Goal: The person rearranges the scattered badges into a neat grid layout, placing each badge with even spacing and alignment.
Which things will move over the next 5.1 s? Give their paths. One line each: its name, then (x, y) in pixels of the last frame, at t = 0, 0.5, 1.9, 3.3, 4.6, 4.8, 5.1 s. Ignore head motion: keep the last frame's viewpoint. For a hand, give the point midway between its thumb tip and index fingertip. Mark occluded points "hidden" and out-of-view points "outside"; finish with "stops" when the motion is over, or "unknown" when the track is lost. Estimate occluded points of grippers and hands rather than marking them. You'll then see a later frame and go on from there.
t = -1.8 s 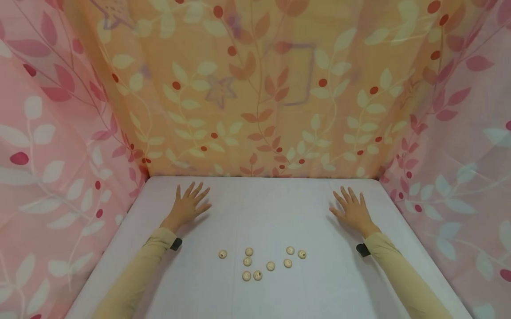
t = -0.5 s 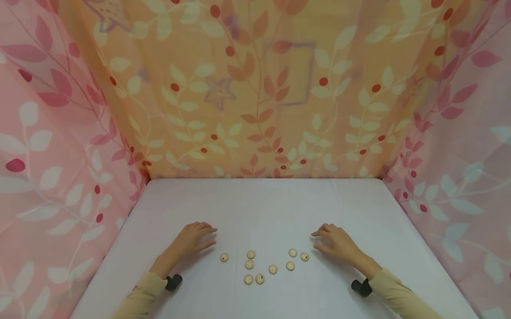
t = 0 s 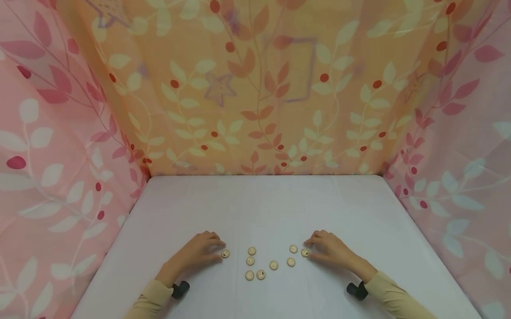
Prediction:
round cream badge: (305, 253) (305, 252) (307, 233) (305, 209) stops
right hand: (306, 253) (304, 255) (307, 234) (304, 210) (304, 212) (303, 214) (299, 221)

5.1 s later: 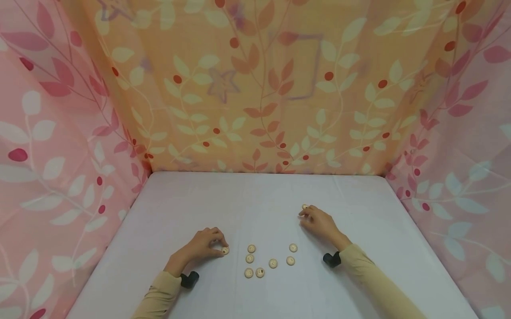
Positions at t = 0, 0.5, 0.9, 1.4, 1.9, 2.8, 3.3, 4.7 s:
round cream badge: (293, 247) (293, 247) (293, 248) (292, 248) (292, 248) (301, 236) (307, 228) (319, 209)
right hand: (300, 220) (292, 233) (288, 245) (289, 251) (290, 252) (299, 239) (305, 230) (317, 210)

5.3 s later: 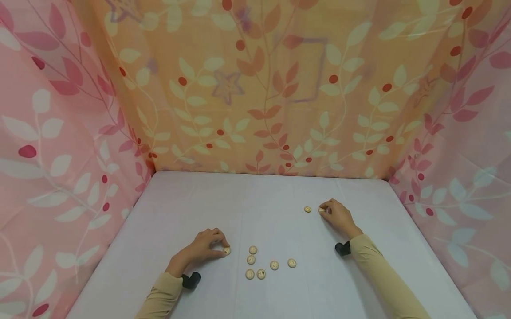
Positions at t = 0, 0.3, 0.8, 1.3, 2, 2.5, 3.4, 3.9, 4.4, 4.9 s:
round cream badge: (291, 263) (291, 263) (291, 263) (291, 263) (291, 263) (291, 263) (291, 263) (292, 264) (293, 262) (302, 252)
right hand: (321, 211) (321, 211) (322, 213) (320, 218) (303, 231) (293, 241) (287, 266) (289, 268) (291, 266) (300, 255)

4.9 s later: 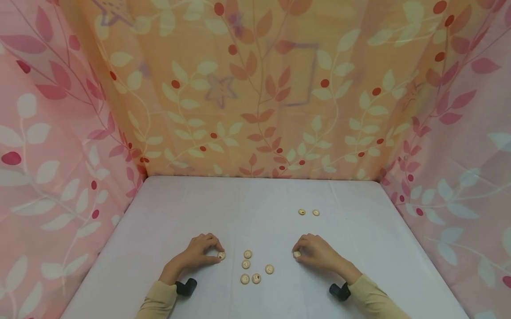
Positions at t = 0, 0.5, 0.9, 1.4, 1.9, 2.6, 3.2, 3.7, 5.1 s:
round cream badge: (297, 254) (305, 244) (310, 236) (315, 226) (321, 220) (329, 216) stops
right hand: (294, 257) (304, 247) (309, 239) (315, 227) (320, 221) (328, 217) (330, 214) (331, 215) (313, 229)

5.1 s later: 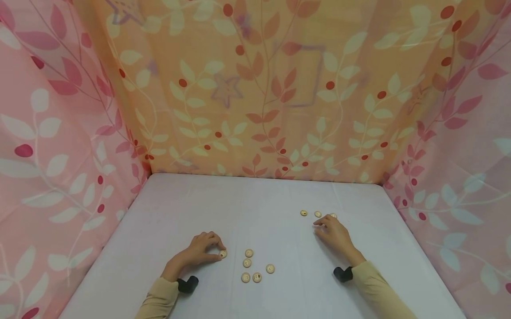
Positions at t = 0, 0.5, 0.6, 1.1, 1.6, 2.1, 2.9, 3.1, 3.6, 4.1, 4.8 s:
round cream badge: (270, 269) (270, 269) (270, 269) (270, 269) (270, 269) (270, 270) (271, 270) (271, 269) (276, 263) (284, 253) (298, 239)
right hand: (315, 230) (303, 237) (300, 239) (287, 250) (274, 264) (269, 273) (270, 273) (270, 272) (275, 267) (283, 256) (296, 243)

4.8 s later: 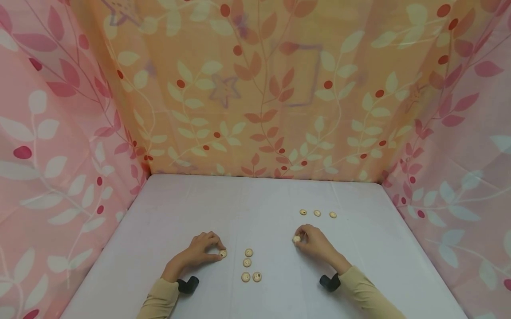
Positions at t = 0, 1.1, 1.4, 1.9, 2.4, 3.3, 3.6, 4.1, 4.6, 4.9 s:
round cream badge: (297, 238) (307, 227) stops
right hand: (296, 242) (306, 229) (306, 228) (306, 228) (302, 233) (283, 245) (276, 252) (264, 266) (258, 277) (257, 278)

